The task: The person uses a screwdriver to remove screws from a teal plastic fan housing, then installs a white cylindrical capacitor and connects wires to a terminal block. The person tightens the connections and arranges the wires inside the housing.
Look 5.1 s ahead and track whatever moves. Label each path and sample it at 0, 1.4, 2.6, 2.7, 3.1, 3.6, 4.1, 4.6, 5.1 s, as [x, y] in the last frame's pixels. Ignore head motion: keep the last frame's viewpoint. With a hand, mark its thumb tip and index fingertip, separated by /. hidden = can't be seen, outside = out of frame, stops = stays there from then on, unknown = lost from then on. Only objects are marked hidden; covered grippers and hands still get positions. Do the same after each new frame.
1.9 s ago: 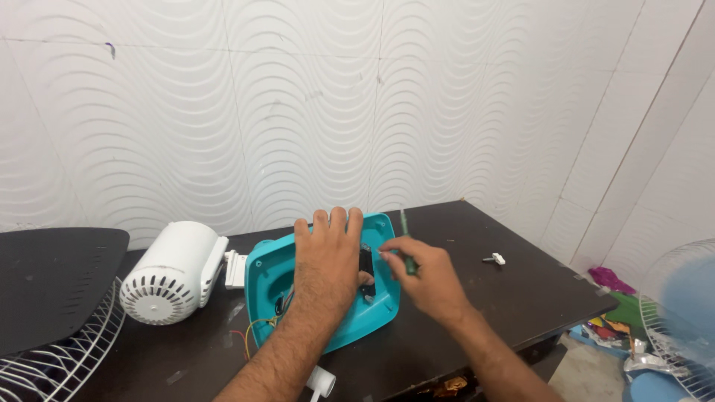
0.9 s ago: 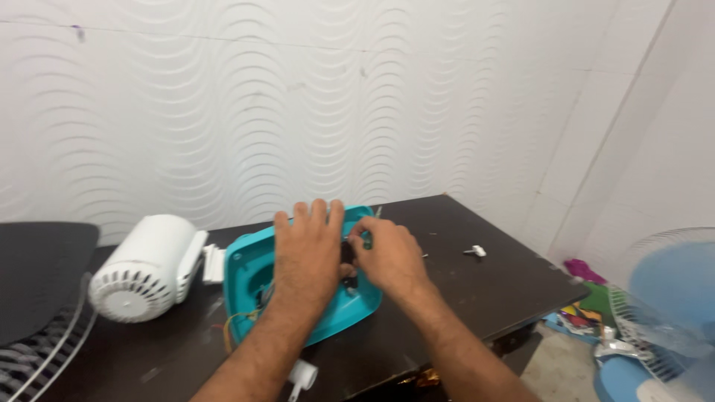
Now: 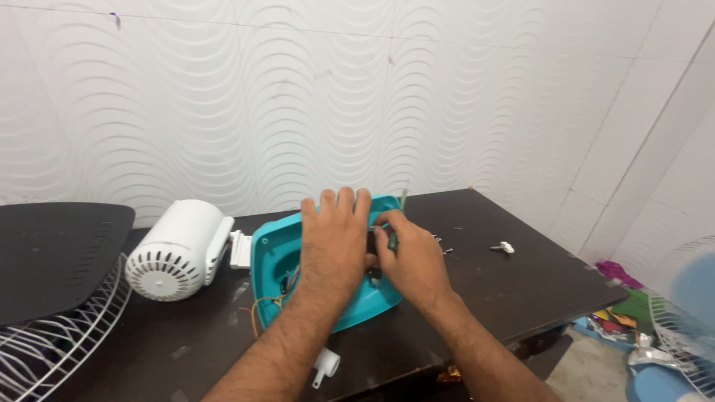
green-handled screwdriver: [399, 218] [400, 219] [396, 220] [397, 218] [394, 219] [395, 218] [396, 215] [395, 214] [426, 221]
left hand: [374, 260]/[361, 194] [374, 262]/[356, 195] [366, 237]/[358, 194] [365, 242]/[357, 197] [363, 249]/[356, 199] [362, 234]/[356, 196] [362, 232]/[356, 193] [360, 230]/[355, 198] [375, 261]/[358, 193]
right hand: [378, 231]/[380, 224] [376, 230]/[378, 225] [371, 226]/[386, 235] [371, 227]/[386, 236] [369, 230]/[380, 229] [365, 238]/[380, 224] [368, 232]/[383, 224] [369, 232]/[379, 224] [408, 214]/[406, 214]

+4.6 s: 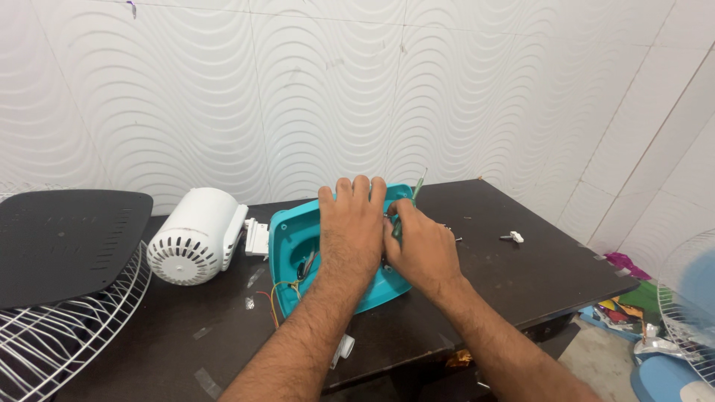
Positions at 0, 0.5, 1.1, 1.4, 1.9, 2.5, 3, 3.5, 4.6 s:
green-handled screwdriver: [411, 203] [442, 210] [499, 228] [478, 223] [475, 221] [465, 215] [459, 214] [473, 202] [422, 256]
small silver screw: hidden hidden hidden hidden hidden hidden [448, 236] [452, 218] [392, 267]
left hand: [376, 220]/[371, 188] [390, 250]/[375, 183] [394, 253]/[377, 183] [393, 254]/[378, 182] [392, 257]/[377, 185] [394, 255]/[379, 183] [395, 255]/[379, 181] [394, 255]/[378, 183] [392, 248]/[377, 184]
right hand: [385, 222]/[395, 214] [425, 203]/[422, 204] [480, 238]/[478, 232] [465, 240]/[463, 235] [460, 234]/[460, 230] [457, 231]/[456, 230] [452, 235]/[451, 232] [454, 218]/[457, 215] [396, 276]/[401, 271]

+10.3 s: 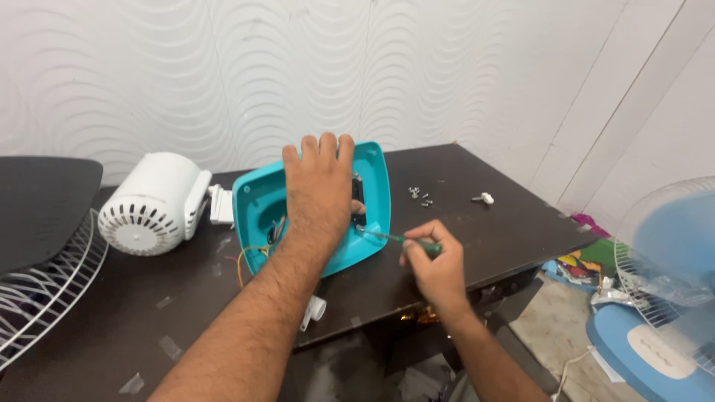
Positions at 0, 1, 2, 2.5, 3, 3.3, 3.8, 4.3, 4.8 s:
green-handled screwdriver: [407, 241] [399, 254] [381, 248] stops
right hand: [408, 243]/[408, 240] [397, 252]/[401, 262] [387, 253]/[395, 254] [394, 250]/[408, 258] [392, 248]/[404, 252] [394, 248]/[406, 263] [386, 253]/[401, 244] [388, 253]/[401, 249] [385, 253]/[397, 258]

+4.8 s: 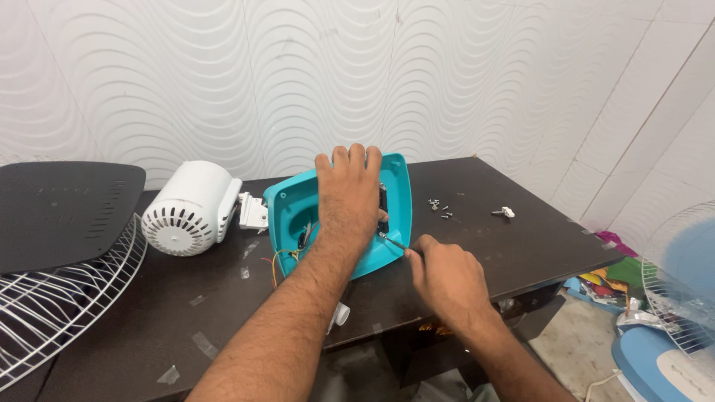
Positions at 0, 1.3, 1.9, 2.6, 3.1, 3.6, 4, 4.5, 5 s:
green-handled screwdriver: [409, 250] [409, 251] [408, 254] [401, 249] [413, 248] [412, 244] [424, 213] [429, 205] [424, 205]
left hand: [384, 218]/[368, 152] [383, 219]/[368, 153] [384, 216]/[369, 152] [379, 217]/[369, 156] [383, 204]/[371, 166] [383, 204]/[366, 169] [383, 205]/[387, 143] [382, 205]/[395, 148] [382, 207]/[394, 152]
right hand: [408, 252]/[420, 258] [409, 256]/[414, 252] [408, 261]/[410, 251] [402, 252]/[410, 251] [407, 246]/[410, 248] [408, 247]/[405, 231] [423, 217]/[426, 203] [442, 201]/[427, 197] [428, 200]/[418, 196]

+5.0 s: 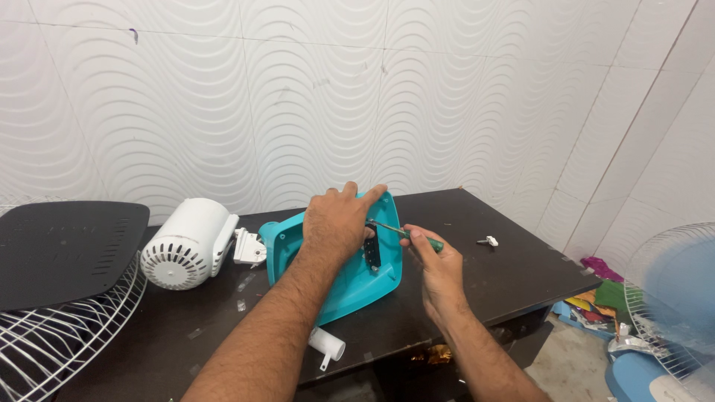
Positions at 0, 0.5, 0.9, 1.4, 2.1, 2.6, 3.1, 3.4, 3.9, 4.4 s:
green-handled screwdriver: [411, 236] [399, 223] [397, 225] [398, 223] [399, 223] [399, 220] [402, 222] [402, 220] [401, 223] [396, 223]
right hand: [414, 231]/[405, 227] [396, 219]/[407, 211] [396, 221]/[407, 220] [397, 215]/[411, 221] [404, 215]/[416, 224] [399, 223]/[411, 208] [410, 225]/[419, 219] [405, 217]/[420, 217] [404, 214]/[422, 226] [398, 215]/[416, 224]

